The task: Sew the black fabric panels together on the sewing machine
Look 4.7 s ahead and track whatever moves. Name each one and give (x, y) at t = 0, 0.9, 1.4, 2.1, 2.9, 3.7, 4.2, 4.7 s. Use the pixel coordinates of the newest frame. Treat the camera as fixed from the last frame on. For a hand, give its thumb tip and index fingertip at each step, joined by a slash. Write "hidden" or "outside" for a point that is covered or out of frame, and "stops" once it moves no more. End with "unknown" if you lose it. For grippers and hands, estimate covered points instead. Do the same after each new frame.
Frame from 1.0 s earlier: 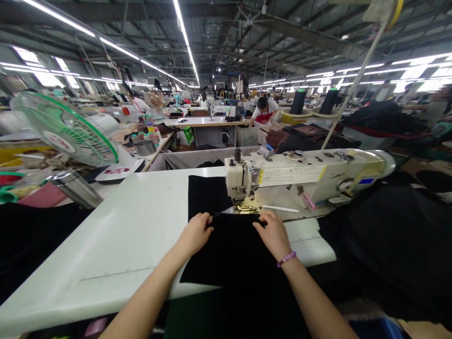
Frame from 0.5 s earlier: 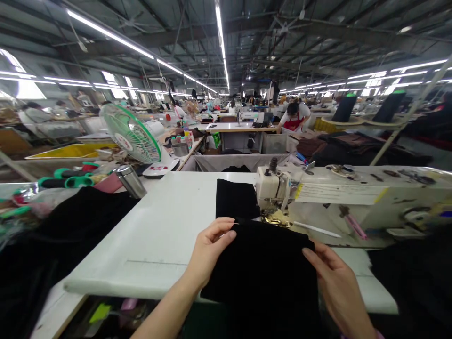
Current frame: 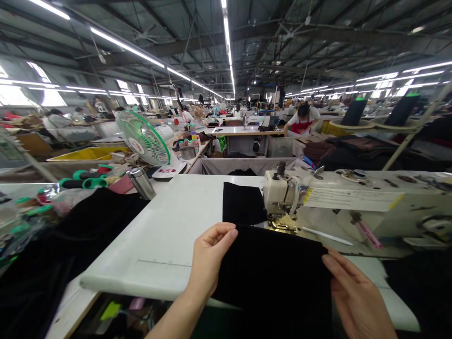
black fabric panel: (272, 278) (273, 284) (247, 257) (246, 276) (249, 247) (246, 204) stops
left hand: (237, 231)/(235, 231) (238, 239)/(221, 236) (239, 210)/(227, 208) (264, 227)/(265, 226) (276, 280)/(282, 285) (269, 230)/(273, 234) (262, 222)/(267, 218) outside/(344, 284)
right hand: (323, 255)/(323, 248) (319, 246)/(317, 247) (306, 277)/(308, 277) (299, 322)/(285, 313) (298, 300)/(283, 292) unknown

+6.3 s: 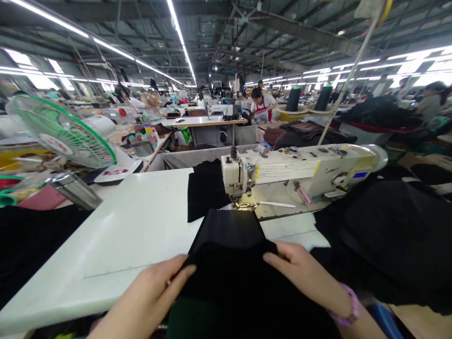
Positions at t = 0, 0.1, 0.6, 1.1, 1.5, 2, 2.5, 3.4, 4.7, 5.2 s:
black fabric panel: (230, 256) (229, 253) (230, 245) (230, 245) (228, 248) (228, 249) (228, 252) (214, 252) (210, 214) (206, 194)
right hand: (264, 255)/(269, 270) (256, 233)/(262, 245) (252, 218)/(255, 218) (267, 229)/(270, 219) (273, 223)/(273, 221) (269, 222)/(268, 218) (267, 219)/(270, 218) (259, 270)/(250, 275) (260, 305)/(264, 309) unknown

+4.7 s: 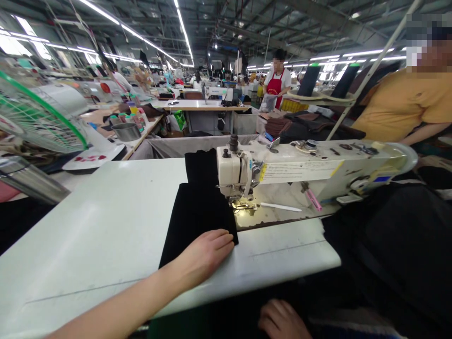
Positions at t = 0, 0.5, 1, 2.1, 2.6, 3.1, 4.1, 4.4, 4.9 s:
black fabric panel: (200, 221) (196, 194) stops
black fabric panel: hidden hidden outside hidden (219, 291) (218, 270) (221, 286) (218, 293) (220, 293)
left hand: (228, 251)/(238, 248) (224, 215)/(231, 218) outside/(294, 321) unknown

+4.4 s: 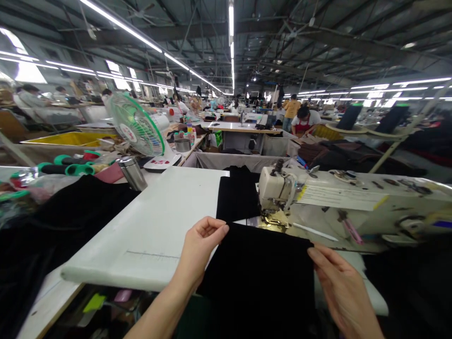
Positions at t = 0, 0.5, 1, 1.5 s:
black fabric panel: (261, 275) (264, 273) (252, 253) (235, 271)
left hand: (229, 227)/(223, 229) (231, 229)/(217, 229) (235, 210)/(220, 205) (258, 226)/(258, 227)
right hand: (309, 249)/(310, 245) (309, 242)/(308, 240) (301, 252)/(300, 248) (279, 311)/(274, 311)

